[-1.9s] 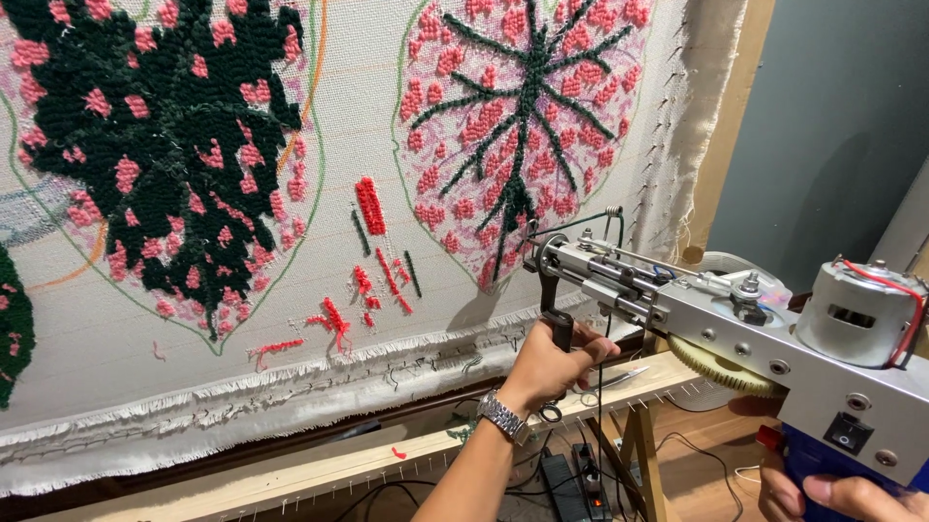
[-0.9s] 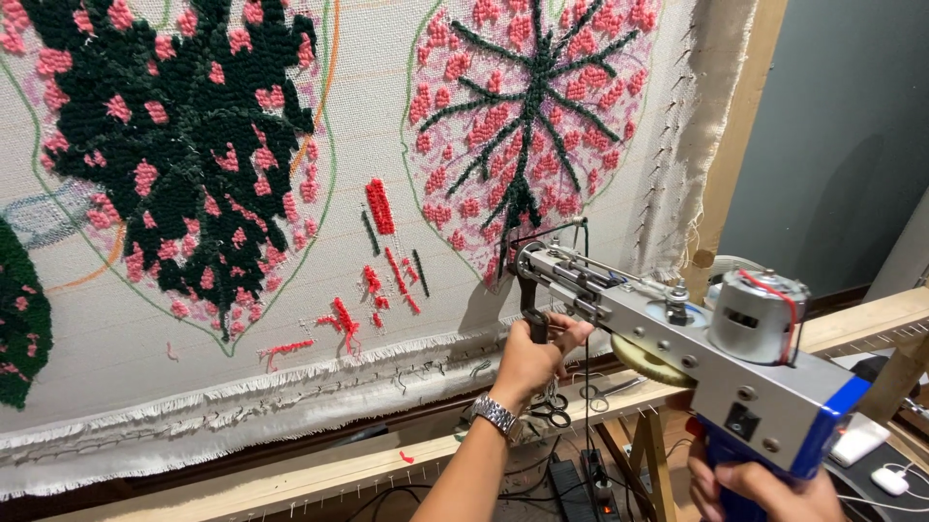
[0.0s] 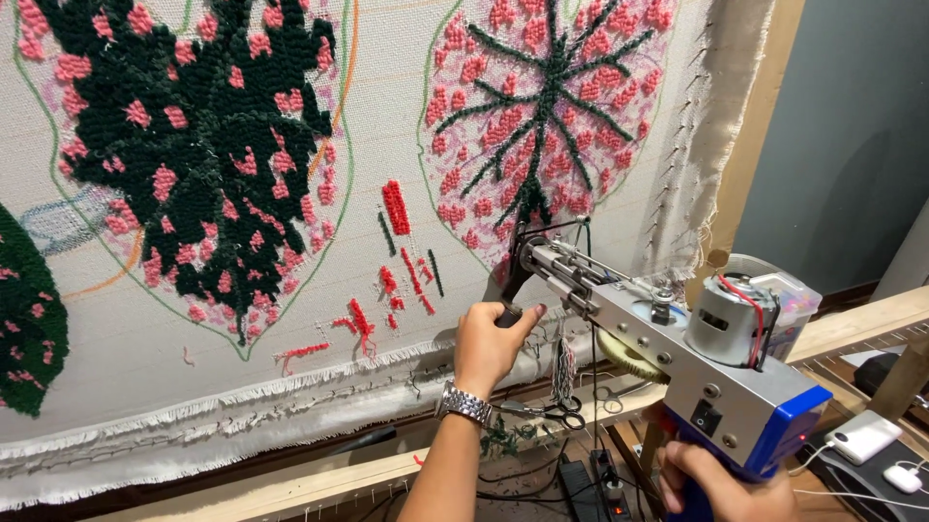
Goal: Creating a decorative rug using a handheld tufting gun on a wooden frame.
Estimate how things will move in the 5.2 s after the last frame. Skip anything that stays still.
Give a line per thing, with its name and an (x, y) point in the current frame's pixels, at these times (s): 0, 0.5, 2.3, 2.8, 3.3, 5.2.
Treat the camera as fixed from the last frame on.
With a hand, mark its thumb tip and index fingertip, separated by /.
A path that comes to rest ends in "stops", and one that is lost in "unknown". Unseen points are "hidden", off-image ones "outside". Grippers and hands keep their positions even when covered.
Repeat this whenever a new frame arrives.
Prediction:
silver and blue tufting gun: (679, 352) (671, 356) (803, 350) (777, 357) (751, 350) (787, 349)
left hand: (541, 308)/(522, 338) (542, 301)/(523, 334) (629, 355)/(646, 354) (623, 358)/(632, 361) (611, 347)/(623, 344) (628, 335)/(652, 324)

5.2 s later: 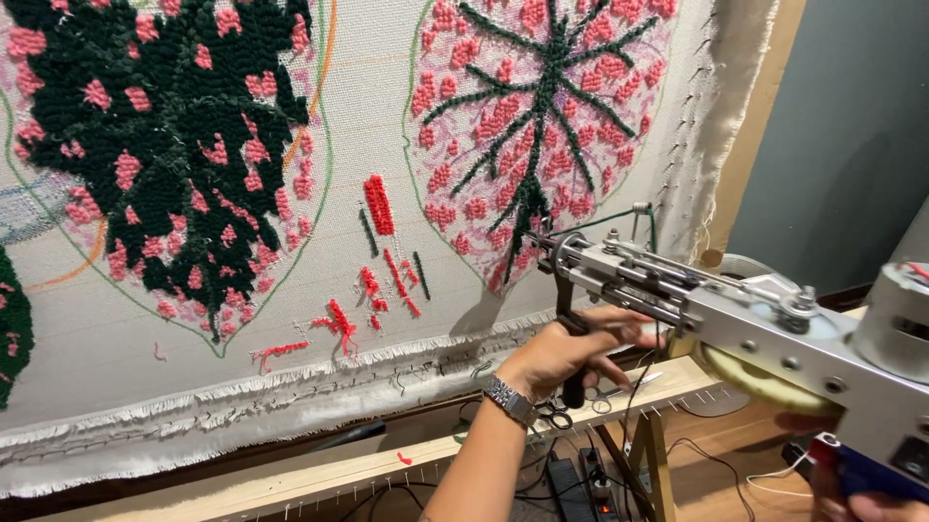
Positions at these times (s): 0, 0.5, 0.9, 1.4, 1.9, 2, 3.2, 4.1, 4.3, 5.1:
silver and blue tufting gun: (784, 352) (833, 351) (815, 349) (792, 348) (761, 345) (749, 340) (729, 335) (821, 312) (846, 306) (825, 314)
left hand: (621, 335)/(646, 323) (653, 348)/(667, 349) (645, 345)/(657, 342) (621, 334)/(635, 340) (617, 335)/(620, 343) (613, 328)/(617, 332) (589, 292)/(583, 288) (570, 267)/(549, 263) (538, 251)/(515, 248) (537, 281)/(514, 278)

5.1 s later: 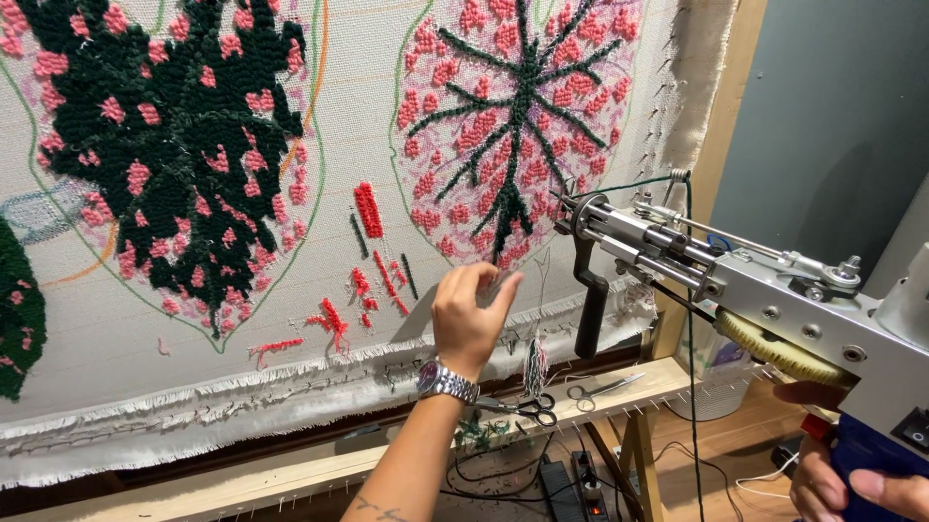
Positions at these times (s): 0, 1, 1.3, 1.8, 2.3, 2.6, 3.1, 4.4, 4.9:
silver and blue tufting gun: (798, 312) (813, 309) (816, 309) (822, 304) (769, 341) (711, 291) (638, 233) (526, 178) (539, 180)
left hand: (521, 281)/(500, 278) (523, 248)/(499, 172) (524, 253)/(497, 168) (513, 251)/(466, 178) (588, 335)/(592, 310) (544, 339)/(566, 320) (481, 300)/(513, 300) (373, 272)/(407, 268) (383, 277)/(418, 266)
right hand: (856, 471)/(790, 388) (866, 478)/(847, 491) (864, 473)/(843, 489) (867, 468)/(847, 486) (842, 462)/(800, 470) (810, 389)/(732, 370) (622, 456)/(603, 373) (731, 128)/(728, 131) (689, 209)/(633, 230)

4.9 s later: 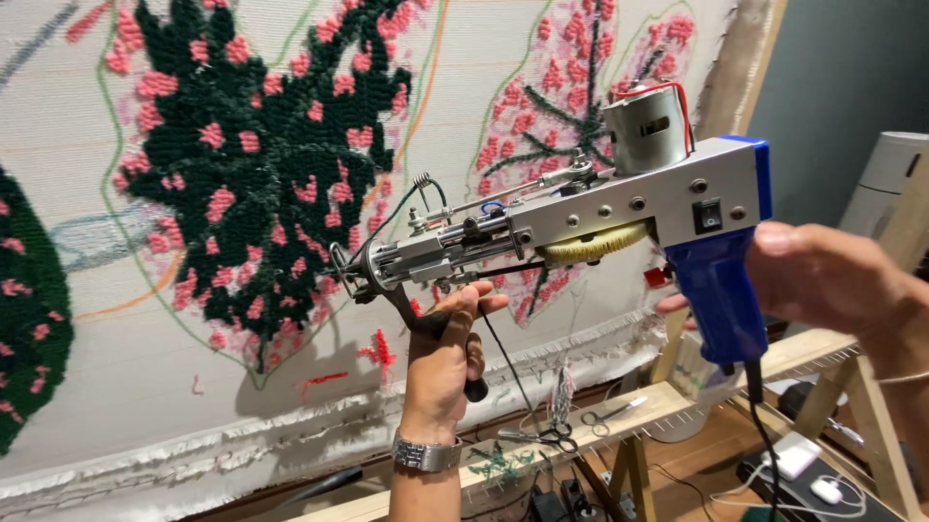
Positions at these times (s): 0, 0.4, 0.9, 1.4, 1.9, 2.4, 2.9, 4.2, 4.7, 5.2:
silver and blue tufting gun: (624, 210) (694, 267) (760, 299) (745, 308) (755, 321) (758, 316) (785, 306) (778, 293) (767, 297) (778, 308)
left hand: (465, 296)/(487, 286) (530, 310)/(549, 307) (582, 319)/(571, 313) (538, 284)/(531, 268) (543, 295)/(542, 279) (533, 290)/(527, 284) (552, 289)/(539, 276) (571, 313)/(565, 311) (611, 328)/(613, 329) (621, 342)/(619, 336)
right hand: (764, 239)/(689, 256) (754, 324)/(704, 336) (833, 349)/(756, 349) (808, 348)/(752, 343) (822, 363)/(766, 350) (826, 355)/(767, 348) (852, 352)/(780, 350) (838, 344)/(777, 340) (859, 345)/(770, 336) (842, 372)/(759, 362)

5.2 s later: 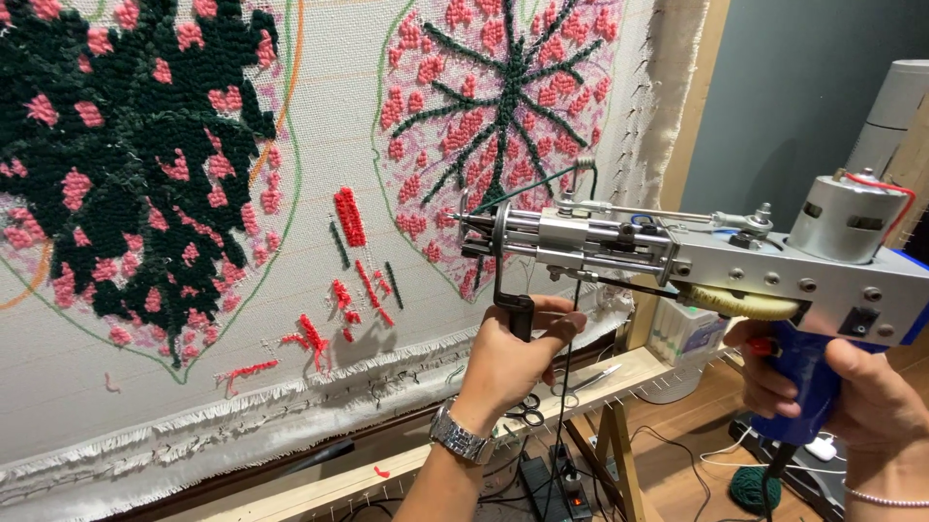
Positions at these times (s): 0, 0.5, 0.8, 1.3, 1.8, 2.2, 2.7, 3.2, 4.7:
silver and blue tufting gun: (758, 273) (750, 265) (754, 265) (773, 263) (749, 268) (727, 267) (653, 288) (653, 305) (777, 280)
left hand: (573, 321)/(575, 313) (579, 326)/(577, 312) (578, 321)/(577, 309) (605, 320)/(577, 297) (578, 316)/(556, 306) (571, 309)/(552, 306) (514, 291)/(510, 302) (500, 287)/(490, 311) (614, 313)/(618, 294)
right hand: (835, 344)/(744, 333) (804, 350)/(739, 335) (808, 349)/(754, 348) (826, 360)/(778, 337) (796, 361)/(757, 339) (780, 357)/(750, 336) (670, 384)/(667, 365) (648, 392)/(644, 382) (825, 399)/(783, 361)

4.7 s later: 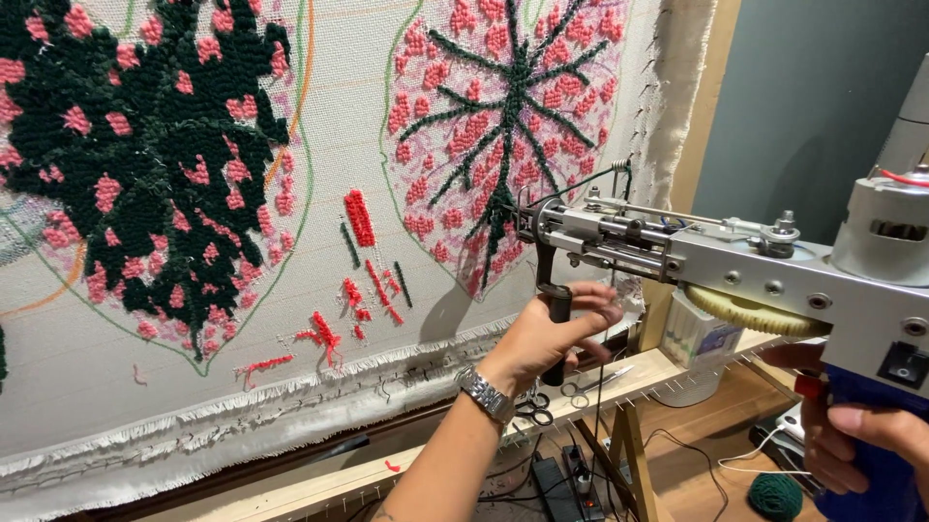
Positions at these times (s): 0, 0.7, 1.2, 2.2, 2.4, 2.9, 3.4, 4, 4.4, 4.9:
silver and blue tufting gun: (784, 283) (832, 268) (845, 278) (812, 276) (811, 275) (819, 272) (823, 276) (819, 279) (786, 278) (737, 276)
left hand: (611, 314)/(618, 295) (646, 311)/(662, 313) (647, 324)/(660, 313) (627, 309)/(649, 299) (626, 309)/(647, 301) (626, 308)/(645, 304) (624, 322)/(646, 317) (628, 315)/(645, 316) (604, 321)/(618, 333) (596, 306)/(595, 328)
right hand: (837, 407)/(796, 366) (873, 391)/(858, 431) unknown

